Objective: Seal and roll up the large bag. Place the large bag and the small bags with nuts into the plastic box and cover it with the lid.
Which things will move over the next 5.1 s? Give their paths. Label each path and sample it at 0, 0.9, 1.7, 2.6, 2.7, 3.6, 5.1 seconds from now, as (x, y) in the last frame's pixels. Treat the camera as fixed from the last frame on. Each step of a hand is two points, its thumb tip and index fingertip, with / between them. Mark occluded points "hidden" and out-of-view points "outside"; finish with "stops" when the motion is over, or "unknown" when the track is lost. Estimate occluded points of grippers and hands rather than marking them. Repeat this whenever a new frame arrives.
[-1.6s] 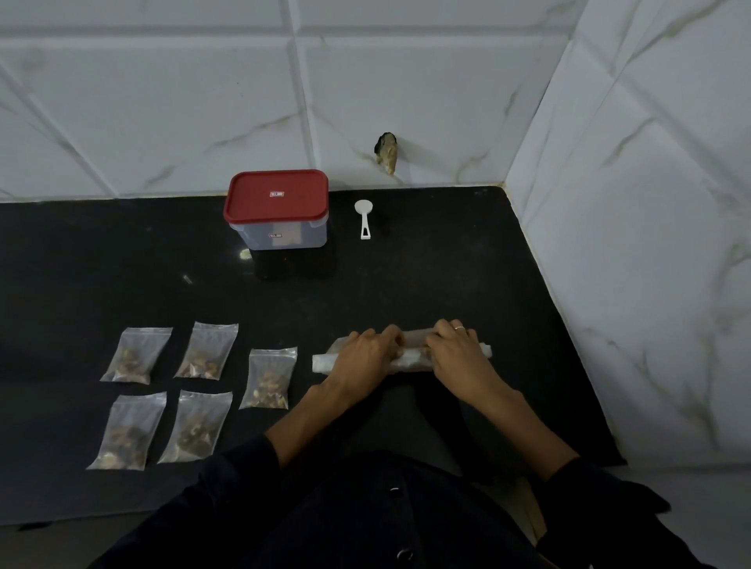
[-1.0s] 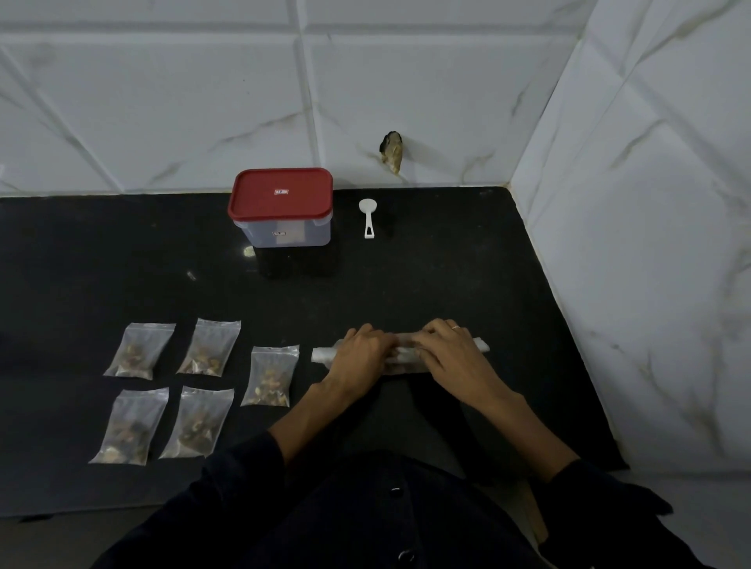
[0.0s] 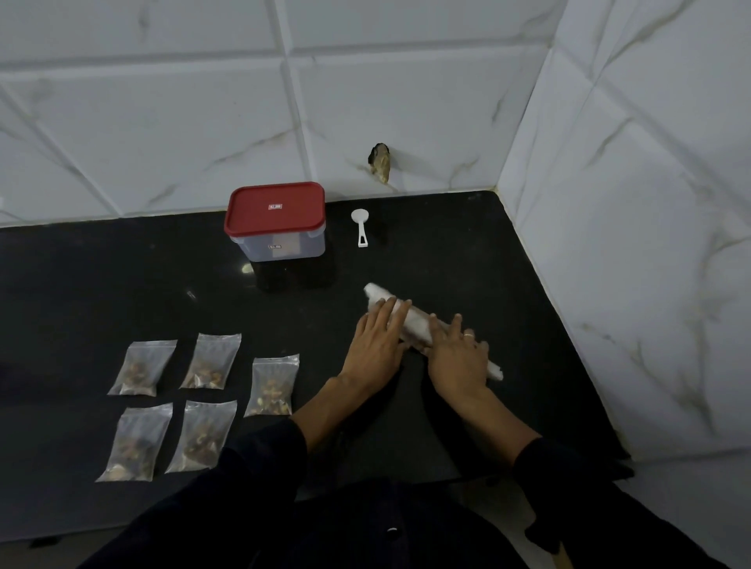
large rolled bag of nuts: (422, 327) (448, 325) (409, 322) stops
clear plastic box: (279, 239) (279, 239) (269, 236) (292, 265) (309, 293) (306, 308) (309, 307)
red lid: (276, 208) (276, 208) (260, 201) (283, 228) (302, 256) (305, 273) (297, 274)
left hand: (407, 339)/(406, 298) (419, 335)/(420, 296) (254, 237)/(224, 207) (269, 272)/(249, 232) (281, 296)/(264, 254) (287, 315)/(270, 298) (287, 317)/(271, 313)
right hand: (432, 348)/(438, 315) (425, 358)/(446, 318) (303, 218)/(333, 205) (343, 242)/(347, 234) (362, 268)/(365, 257) (283, 303)/(305, 267) (274, 302)/(283, 298)

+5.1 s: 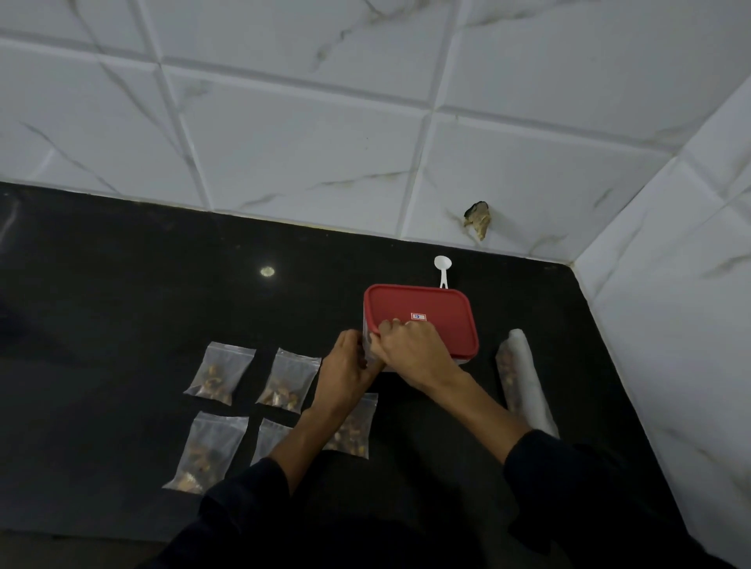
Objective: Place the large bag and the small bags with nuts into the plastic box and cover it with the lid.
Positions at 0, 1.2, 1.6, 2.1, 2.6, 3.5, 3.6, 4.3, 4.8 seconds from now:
clear plastic box: (413, 352) (414, 356) (419, 356) (410, 354) (409, 356) (409, 330) (408, 330) (413, 325) (413, 325)
red lid: (420, 320) (420, 319) (423, 322) (413, 316) (411, 319) (458, 286) (454, 296) (526, 298) (537, 284)
left hand: (384, 355)/(367, 348) (391, 359)/(370, 349) (391, 356)/(370, 345) (386, 355)/(361, 338) (385, 354)/(365, 344) (383, 356)/(365, 338) (383, 355)/(365, 337) (462, 325)/(442, 275) (515, 310)/(504, 270)
right hand: (381, 340)/(385, 337) (380, 276)/(375, 278) (388, 284)/(381, 275) (432, 295)/(434, 290) (433, 287)/(429, 290) (457, 253)/(443, 252) (464, 258)/(453, 254) (548, 282)/(547, 268) (537, 295)/(532, 289)

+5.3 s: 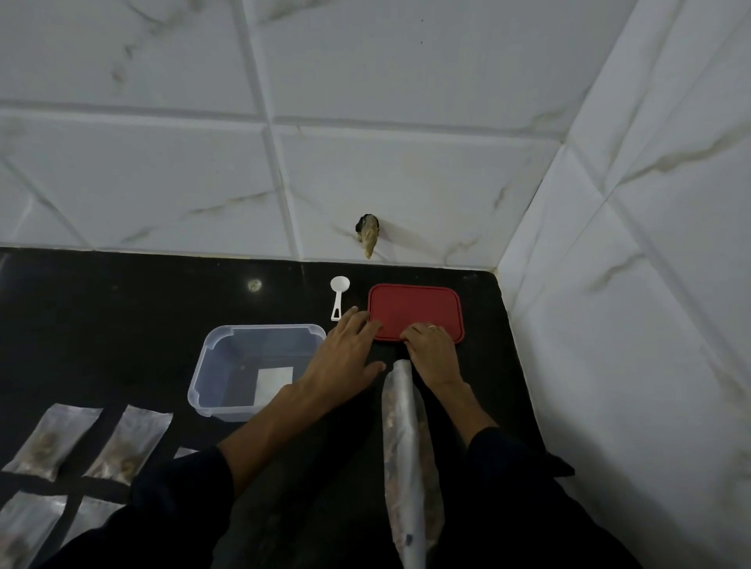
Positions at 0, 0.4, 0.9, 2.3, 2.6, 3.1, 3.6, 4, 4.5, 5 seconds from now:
large rolled bag of nuts: (411, 460) (411, 460) (418, 458) (419, 445) (425, 447) (359, 387) (271, 362) (275, 374) (274, 380) (285, 376)
left hand: (385, 361)/(382, 315) (378, 402)/(384, 361) (392, 430)/(407, 399) (407, 402)/(401, 383) (415, 393)/(411, 386) (303, 356)/(299, 361) (212, 355)/(209, 346) (219, 359)/(228, 337) (242, 372)/(252, 351) (265, 381)/(268, 372)
right hand: (413, 350)/(406, 347) (437, 396)/(426, 388) (438, 537)/(430, 520) (422, 499)/(442, 512) (439, 512)/(442, 529) (402, 417)/(408, 433) (311, 355)/(318, 355) (309, 352)/(312, 355) (290, 381)/(288, 374) (272, 386)/(285, 385)

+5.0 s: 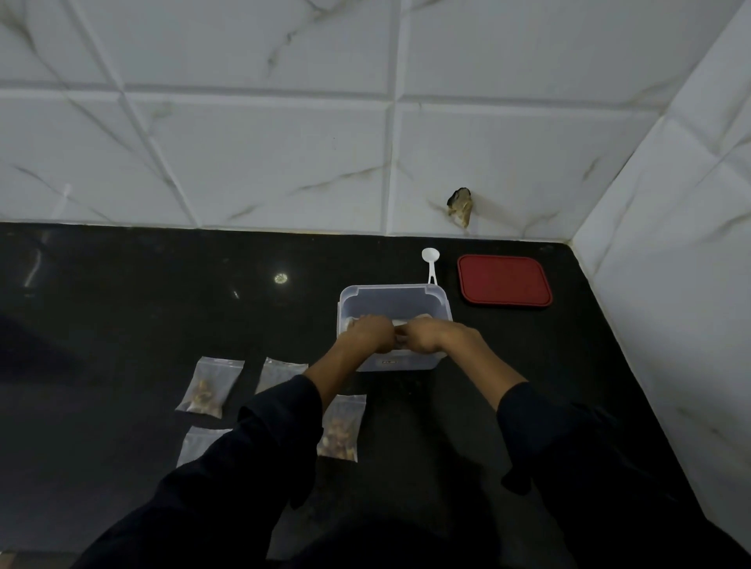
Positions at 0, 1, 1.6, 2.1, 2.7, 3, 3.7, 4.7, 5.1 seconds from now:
large rolled bag of nuts: (399, 333) (380, 336) stops
small bag of nuts: (343, 427) (343, 427) (338, 432) (338, 440) (419, 323) (417, 322) (402, 329) (413, 325) (413, 325)
left hand: (387, 335)/(383, 330) (304, 416)/(316, 401) (250, 455)/(262, 440) (239, 469)/(248, 456) (373, 355)/(375, 333) (395, 334)/(383, 326) (391, 337)/(380, 353) (239, 444)/(251, 432) (235, 464)/(242, 457)
right hand: (395, 340)/(399, 341) (369, 410)/(375, 420) (344, 419)/(359, 422) (343, 430)/(352, 438) (425, 317)/(440, 308) (431, 308)/(427, 307) (408, 333)/(412, 343) (302, 373)/(316, 380) (297, 380)/(305, 382)

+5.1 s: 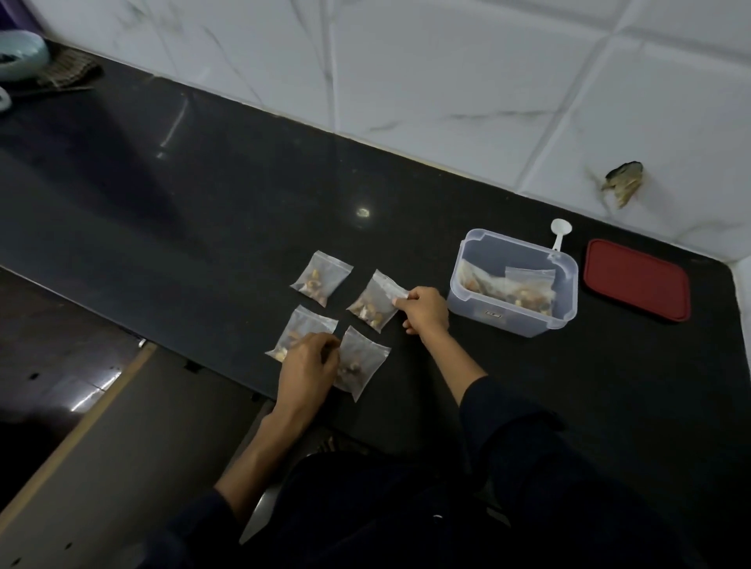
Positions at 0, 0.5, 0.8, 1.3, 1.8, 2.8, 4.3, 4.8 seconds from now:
small bag of nuts: (379, 300) (409, 278) (425, 299) (513, 305) (540, 278) (513, 286) (529, 288) (529, 288)
small bag of nuts: (359, 363) (361, 363) (366, 366) (432, 300) (494, 263) (498, 280) (485, 277) (485, 277)
left hand: (334, 347)/(339, 344) (348, 352)/(341, 357) (344, 354)/(347, 368) (415, 284)/(415, 288) (478, 245)/(477, 255) (487, 273)/(484, 274) (322, 317)/(328, 304) (293, 326)/(286, 335)
right hand: (396, 299)/(402, 304) (421, 276)/(423, 279) (440, 289)/(442, 296) (541, 287)/(534, 291) (568, 258)/(563, 263) (527, 293)/(519, 295) (405, 315)/(393, 307) (354, 320)/(343, 315)

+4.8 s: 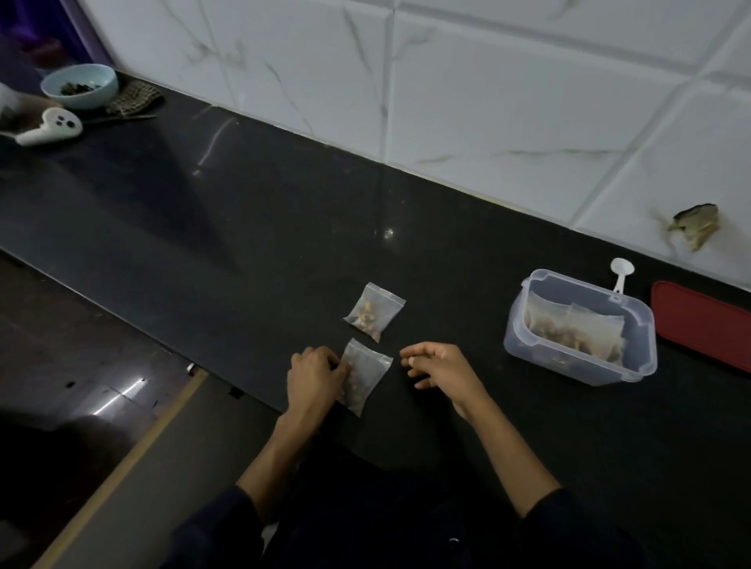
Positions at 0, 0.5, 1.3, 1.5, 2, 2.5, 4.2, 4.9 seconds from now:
small bag of nuts: (361, 375) (326, 342) (313, 320) (309, 327) (329, 342) (477, 326) (556, 307) (569, 309)
small bag of nuts: (374, 311) (374, 311) (368, 312) (362, 317) (386, 316) (530, 330) (597, 324) (601, 327)
left hand: (347, 361)/(340, 371) (311, 335)/(313, 339) (301, 315)/(304, 320) (295, 322)/(298, 327) (312, 333)/(315, 338) (449, 309)/(450, 308) (547, 320)/(549, 317) (561, 319)/(568, 326)
right hand: (413, 360)/(401, 355) (402, 324)/(405, 324) (370, 315)/(398, 296) (373, 316)/(389, 303) (396, 310)/(394, 313) (550, 319)/(553, 313) (596, 337)/(579, 330) (602, 338)/(582, 321)

